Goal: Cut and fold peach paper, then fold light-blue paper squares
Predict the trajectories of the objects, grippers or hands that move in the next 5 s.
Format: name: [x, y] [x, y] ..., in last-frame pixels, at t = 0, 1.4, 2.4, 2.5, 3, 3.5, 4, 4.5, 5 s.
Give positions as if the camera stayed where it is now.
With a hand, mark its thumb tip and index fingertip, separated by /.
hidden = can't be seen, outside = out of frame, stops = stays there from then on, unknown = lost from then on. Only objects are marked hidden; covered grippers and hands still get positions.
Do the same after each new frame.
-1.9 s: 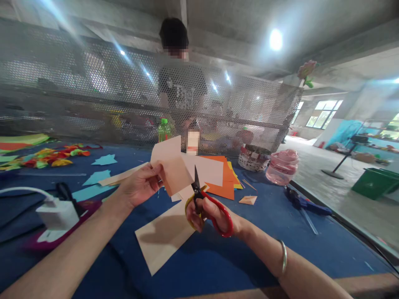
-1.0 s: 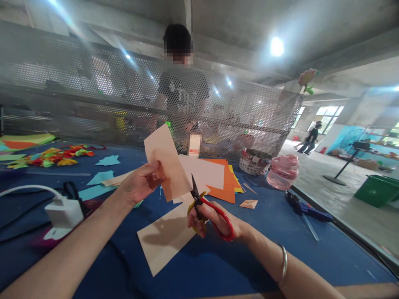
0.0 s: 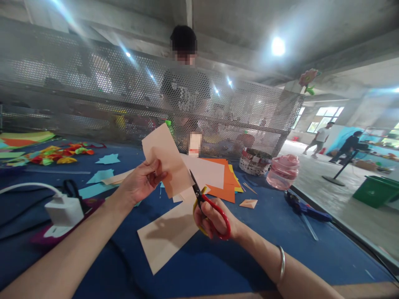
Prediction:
peach paper sheet: [168, 161] [172, 163] [173, 167] [173, 168] [175, 168] [177, 170] [178, 171] [177, 170] [174, 168]
left hand: [159, 164]/[157, 158] [169, 169]/[167, 166] unknown
right hand: [203, 202]/[198, 227] [208, 203]/[195, 225] [206, 203]/[195, 226] [207, 202]/[195, 226] [204, 201]/[199, 227] [207, 202]/[197, 228] [205, 203]/[197, 226] [204, 204]/[199, 228] [194, 204]/[199, 223]

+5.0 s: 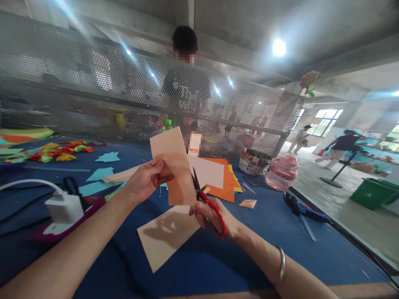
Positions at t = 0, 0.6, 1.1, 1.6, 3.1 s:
peach paper sheet: [175, 167] [173, 165] [179, 177] stops
left hand: [167, 162]/[170, 159] [164, 160]/[167, 157] [170, 168]/[174, 164] [169, 168]/[173, 164] [172, 171]/[171, 168]
right hand: [195, 203]/[199, 222] [191, 203]/[202, 193] [205, 199]/[198, 207] [192, 198]/[205, 193] [196, 209]/[194, 211]

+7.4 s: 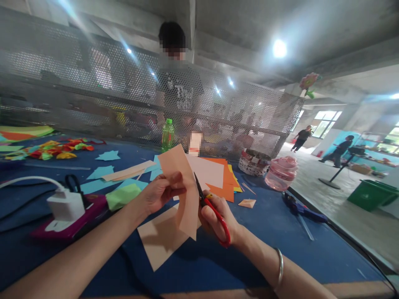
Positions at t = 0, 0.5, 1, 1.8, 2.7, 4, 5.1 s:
red and yellow handled scissors: [204, 203] [205, 203] [206, 200] [207, 200] [209, 195] [205, 194] [204, 194]
left hand: [185, 176]/[181, 179] [185, 177]/[181, 179] [186, 175]/[184, 178] [183, 178]/[181, 176] [189, 177]/[188, 176] [185, 175]/[182, 176] [169, 164]/[176, 162]
right hand: [203, 207]/[203, 216] [198, 210]/[200, 212] [196, 209]/[199, 203] [202, 207]/[202, 208] [206, 193]/[200, 193] [194, 198]/[205, 188] [204, 193]/[202, 208]

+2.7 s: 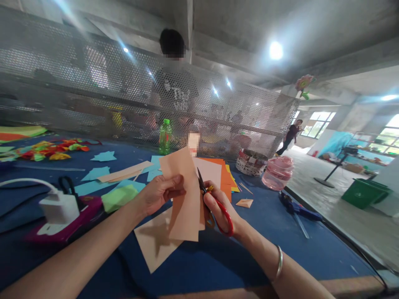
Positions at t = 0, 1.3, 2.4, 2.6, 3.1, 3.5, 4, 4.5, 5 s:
peach paper sheet: [186, 191] [184, 185] [180, 185] [181, 187] [182, 192] [182, 192] [181, 192] [181, 195] [184, 196]
left hand: [186, 178]/[186, 176] [182, 176]/[179, 177] [166, 165]/[173, 163] [170, 172]/[171, 170] [174, 176]/[173, 176] [174, 176]/[174, 176] [174, 178]/[174, 177] [179, 179]/[177, 179] [179, 181]/[177, 179]
right hand: [203, 194]/[198, 194] [192, 199]/[203, 189] [202, 194]/[200, 209] [204, 192]/[201, 211] [202, 192]/[200, 209] [203, 194]/[201, 211] [200, 198]/[204, 218] [203, 197]/[198, 210] [203, 197]/[202, 215]

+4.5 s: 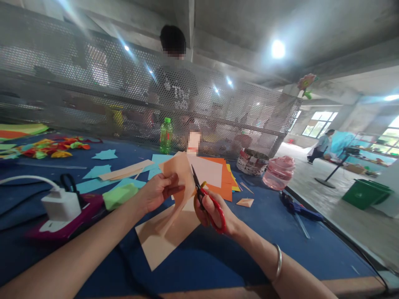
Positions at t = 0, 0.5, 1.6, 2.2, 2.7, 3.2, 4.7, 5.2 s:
red and yellow handled scissors: [201, 194] [202, 193] [204, 192] [204, 191] [205, 189] [207, 189] [223, 196] [235, 202]
peach paper sheet: [182, 194] [185, 195] [186, 197] [185, 198] [185, 200] [186, 201] [185, 197] [194, 195]
left hand: [180, 178]/[178, 178] [180, 179]/[178, 178] [185, 182]/[180, 182] [187, 181]/[182, 183] [190, 182]/[186, 184] [191, 183]/[188, 188] [178, 177]/[180, 176] [183, 177]/[181, 179]
right hand: [204, 196]/[198, 209] [204, 195]/[203, 214] [204, 195]/[203, 203] [205, 193]/[202, 202] [204, 192]/[204, 201] [207, 189]/[204, 201] [226, 188]/[229, 193] [202, 187]/[205, 194]

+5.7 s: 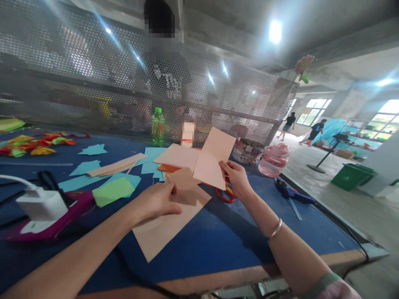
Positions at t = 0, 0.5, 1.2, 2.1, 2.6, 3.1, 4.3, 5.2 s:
peach paper sheet: [214, 158] [214, 158] [206, 163] [190, 181] [189, 181] [220, 158] [199, 172] [196, 174]
peach paper sheet: [171, 213] [171, 212] [173, 192] [188, 184] [187, 183] [186, 179] hidden hidden
left hand: [180, 209]/[176, 198] [182, 206]/[176, 197] [184, 174]/[183, 174] [180, 168]/[185, 165] [183, 167]/[185, 165] [179, 178]/[176, 173] [190, 177]/[183, 177] [190, 178]/[181, 178]
right hand: [219, 161]/[221, 167] [218, 160]/[221, 168] [212, 165]/[214, 170] [198, 178]/[201, 183] [194, 180]/[195, 179] [220, 161]/[222, 165] [204, 173]/[205, 177] [206, 170]/[208, 180]

